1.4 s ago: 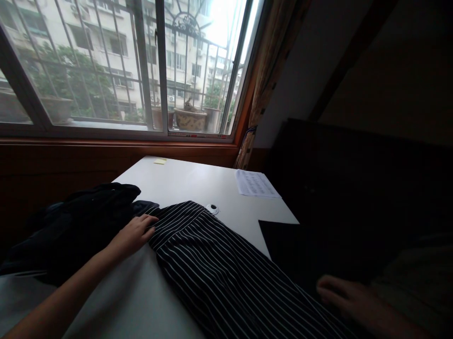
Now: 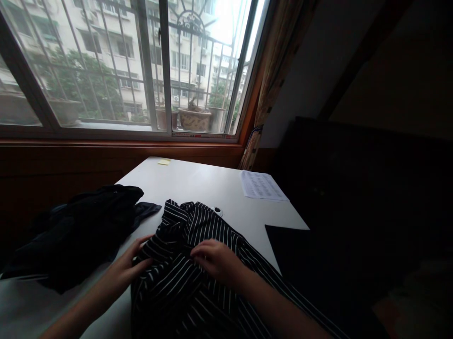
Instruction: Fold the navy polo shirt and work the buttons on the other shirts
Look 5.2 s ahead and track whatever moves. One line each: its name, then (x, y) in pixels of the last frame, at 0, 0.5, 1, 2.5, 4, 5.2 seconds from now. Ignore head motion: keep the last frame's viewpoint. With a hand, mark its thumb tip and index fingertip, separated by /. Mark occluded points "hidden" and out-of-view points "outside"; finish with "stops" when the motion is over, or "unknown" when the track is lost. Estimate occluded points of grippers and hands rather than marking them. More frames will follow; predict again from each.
black shirt with white stripes: (205, 282) (181, 280) (202, 283) stops
left hand: (152, 256)/(155, 238) (97, 285)/(93, 260) (171, 286)/(185, 270) (192, 263)/(194, 266) (195, 257)/(193, 262) (189, 245)/(186, 251)
right hand: (196, 266)/(190, 261) (215, 242)/(212, 238) (243, 252)/(241, 255) (207, 268)/(206, 259) (202, 261)/(202, 266) (209, 254)/(207, 251)

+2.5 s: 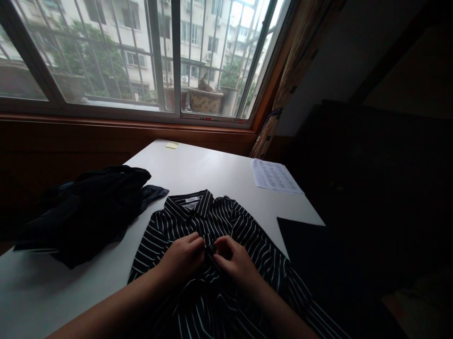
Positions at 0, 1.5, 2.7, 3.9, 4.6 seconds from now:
left hand: (200, 250)/(202, 253) (204, 245)/(202, 250) (198, 233)/(195, 238) (207, 269)/(219, 252) (223, 303)/(220, 302)
right hand: (216, 257)/(215, 248) (212, 250)/(211, 255) (220, 244)/(217, 241) (229, 253)/(228, 257) (249, 319)/(240, 317)

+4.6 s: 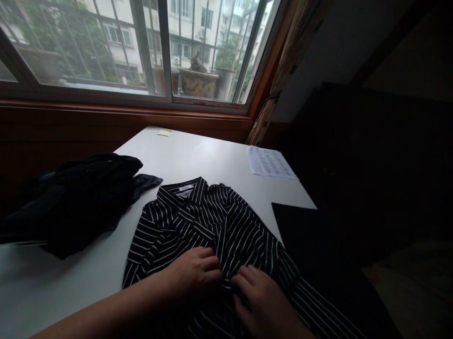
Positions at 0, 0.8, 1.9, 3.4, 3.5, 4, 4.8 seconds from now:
left hand: (218, 283)/(215, 282) (210, 256)/(210, 260) (207, 255)/(207, 259) (211, 260)/(208, 266) (211, 261)/(208, 267) (206, 248)/(203, 255) (205, 245)/(204, 250)
right hand: (243, 296)/(234, 295) (223, 259)/(215, 258) (225, 263)/(217, 265) (224, 270)/(214, 271) (224, 270)/(214, 272) (225, 277)/(214, 278) (223, 269)/(217, 269)

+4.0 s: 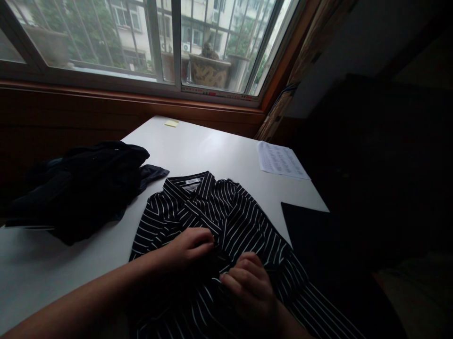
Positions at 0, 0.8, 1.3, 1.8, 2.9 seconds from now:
left hand: (213, 246)/(210, 253) (212, 243)/(210, 248) (213, 248)/(211, 251) (212, 260)/(216, 258) (212, 253)/(213, 252)
right hand: (233, 278)/(221, 279) (231, 269)/(224, 270) (229, 266)/(221, 264) stops

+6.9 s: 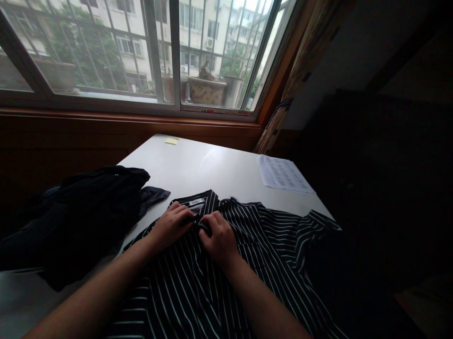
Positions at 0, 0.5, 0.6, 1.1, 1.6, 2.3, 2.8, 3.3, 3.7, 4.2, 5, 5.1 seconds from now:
black shirt with white stripes: (209, 276) (208, 275) (209, 275) (209, 277) (207, 279) (206, 280) (206, 282) (205, 283) (205, 283) stops
right hand: (203, 229)/(201, 223) (204, 224)/(200, 223) (204, 222)/(201, 223) (205, 222)/(203, 225) (197, 229)/(197, 229) (201, 229)/(196, 228) (201, 230)/(195, 229) (199, 230)/(194, 231) stops

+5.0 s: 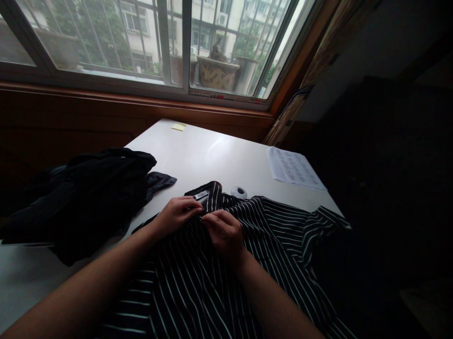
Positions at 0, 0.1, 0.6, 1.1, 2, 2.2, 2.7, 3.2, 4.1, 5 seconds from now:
black shirt with white stripes: (212, 273) (212, 273) (213, 276) (212, 276) (212, 273) (213, 273) (215, 271) (214, 272) (216, 272) (219, 281)
left hand: (202, 211)/(203, 213) (202, 211)/(203, 213) (203, 215)/(204, 215) (201, 206)/(200, 208) (199, 206)/(201, 206) (196, 209)/(196, 211) (197, 221)/(199, 217) (187, 198)/(195, 195) (211, 228)/(209, 228) (211, 228)/(209, 229)
right hand: (207, 220)/(201, 220) (207, 221)/(201, 221) (197, 232)/(190, 236) (190, 239)/(185, 240) (211, 213)/(207, 210) (218, 207)/(216, 207) (228, 202)/(226, 202) (225, 203)/(228, 197) (228, 203)/(227, 200) (216, 234)/(215, 229)

